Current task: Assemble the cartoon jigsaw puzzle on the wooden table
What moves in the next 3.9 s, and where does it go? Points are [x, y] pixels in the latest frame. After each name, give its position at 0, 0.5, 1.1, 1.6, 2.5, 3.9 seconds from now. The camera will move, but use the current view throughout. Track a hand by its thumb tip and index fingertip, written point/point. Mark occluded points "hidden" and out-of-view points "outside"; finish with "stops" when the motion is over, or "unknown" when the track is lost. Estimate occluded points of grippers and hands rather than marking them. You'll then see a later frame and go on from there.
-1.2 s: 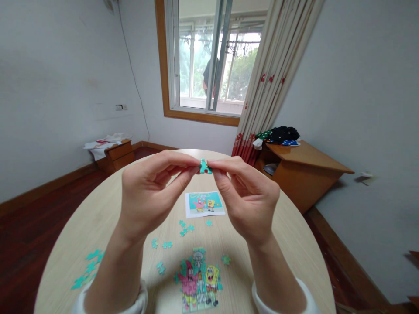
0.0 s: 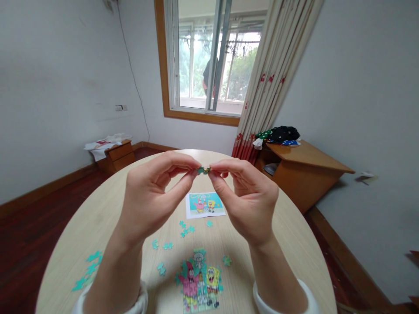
teal puzzle piece with yellow detail: [204, 170] [204, 170] [197, 159] [195, 156] [196, 155] [202, 168]
left hand: [200, 171]/[201, 168] [200, 171]/[199, 166] [195, 158]/[194, 158] [192, 157]/[193, 156] [196, 157]/[193, 154] [203, 170]/[198, 172]
right hand: [212, 175]/[206, 169] [212, 175]/[207, 169] [205, 170]/[196, 155] [200, 174]/[192, 149] [202, 173]/[195, 147] [205, 170]/[199, 167]

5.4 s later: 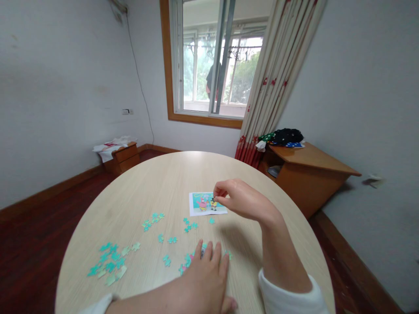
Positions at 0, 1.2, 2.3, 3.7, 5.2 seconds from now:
teal puzzle piece with yellow detail: [214, 199] [211, 196] [213, 201] [213, 185] [209, 168]
partly assembled cartoon puzzle: [196, 264] [200, 216] [198, 216] [198, 208] [197, 206]
cartoon reference picture sheet: [207, 203] [210, 195] [222, 184] stops
left hand: [238, 300]/[228, 259] [215, 229]/[212, 210] [180, 204]/[184, 199] [201, 212]/[201, 203] [208, 170]/[210, 167]
right hand: [217, 198]/[216, 203] [213, 196]/[212, 197] [213, 203]/[214, 200] [214, 187]/[213, 184] [208, 172]/[208, 164]

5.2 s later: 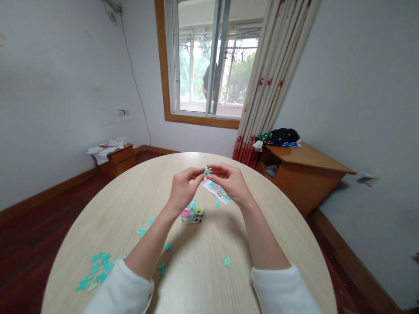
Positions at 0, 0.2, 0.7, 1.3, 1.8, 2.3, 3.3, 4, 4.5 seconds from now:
teal puzzle piece with yellow detail: [206, 172] [206, 173] [208, 175] [207, 179] [205, 210] [205, 214] stops
left hand: [205, 175]/[207, 171] [205, 175]/[207, 174] [207, 177]/[208, 178] [205, 180]/[208, 180] [193, 208]/[190, 209] [195, 218]/[189, 219] [195, 218]/[190, 217] [200, 214]/[196, 213] [229, 270]/[230, 262]
right hand: [205, 177]/[206, 168] [206, 174]/[206, 170] [207, 175]/[206, 173] [208, 178]/[205, 174] [210, 210]/[206, 209] [208, 214]/[207, 212] [207, 214]/[210, 212] [209, 207]/[214, 208] [214, 196]/[219, 199]

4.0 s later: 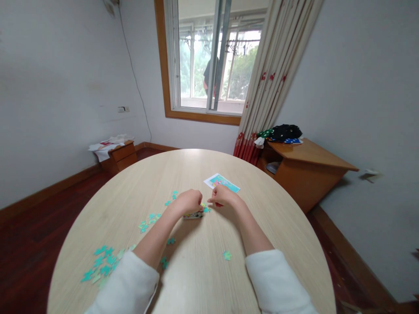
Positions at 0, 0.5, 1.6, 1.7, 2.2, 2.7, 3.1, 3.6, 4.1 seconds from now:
light green puzzle piece: [227, 256] hidden [202, 179] [201, 179] [204, 174] [205, 172] [202, 173] [194, 167] [200, 169]
left hand: [201, 209]/[197, 208] [231, 263]/[232, 256] [203, 177]/[200, 176] [202, 177]/[200, 175] [199, 173]/[196, 172] [203, 174]/[204, 173] [207, 176]/[200, 172] [197, 165]/[190, 168] [203, 167]/[198, 167]
right hand: [210, 202]/[215, 203] [215, 192]/[220, 195] [202, 181]/[198, 180] [202, 180]/[199, 180] [203, 172]/[205, 174] [205, 172]/[204, 167] [204, 174]/[203, 172] [202, 172]/[201, 169] [202, 169]/[201, 170]

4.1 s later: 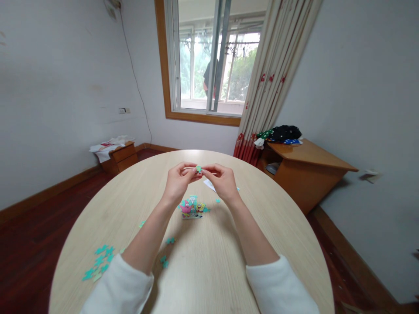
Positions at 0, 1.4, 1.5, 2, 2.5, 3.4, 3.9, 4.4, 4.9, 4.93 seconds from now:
light green puzzle piece: [198, 169] [200, 168] [201, 168] [200, 167] [199, 168] [188, 193] [187, 196] stops
left hand: [201, 167]/[197, 167] [202, 167]/[198, 170] [202, 167]/[198, 169] [201, 166]/[196, 166] [201, 168]/[196, 167] [185, 190]/[185, 192] [183, 195]/[184, 197] stops
right hand: [201, 169]/[200, 170] [204, 166]/[204, 171] [203, 166]/[203, 169] [202, 166]/[201, 167] [202, 168]/[201, 169] [200, 175]/[197, 172] [199, 183]/[194, 181] [198, 200]/[191, 200] [195, 204]/[189, 204] [195, 204]/[189, 203]

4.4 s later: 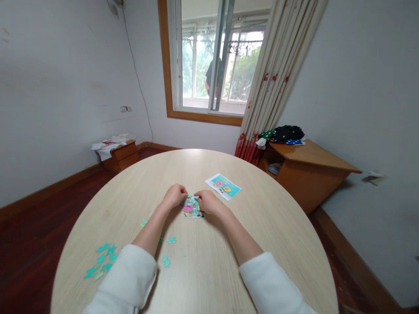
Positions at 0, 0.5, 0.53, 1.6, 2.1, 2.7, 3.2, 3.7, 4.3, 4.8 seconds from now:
small teal puzzle piece: [160, 239] [160, 239] [160, 239] [160, 239] [160, 239] [160, 239] [160, 239] [161, 237] [163, 235] [168, 230]
left hand: [185, 196]/[187, 197] [186, 196]/[186, 198] [186, 196]/[186, 198] [185, 199]/[189, 200] [186, 199]/[193, 199] [187, 208]/[193, 207] [172, 162]/[172, 166] [133, 147]/[127, 148] [122, 151]/[114, 155] [110, 150]/[103, 155]
right hand: [200, 199]/[193, 199] [197, 204]/[191, 203] [197, 204]/[191, 203] [202, 195]/[195, 193] [210, 189]/[205, 190] [209, 190]/[204, 192] [184, 216]/[180, 220] [166, 226]/[160, 230] [160, 241]/[161, 236] [170, 226]/[166, 230]

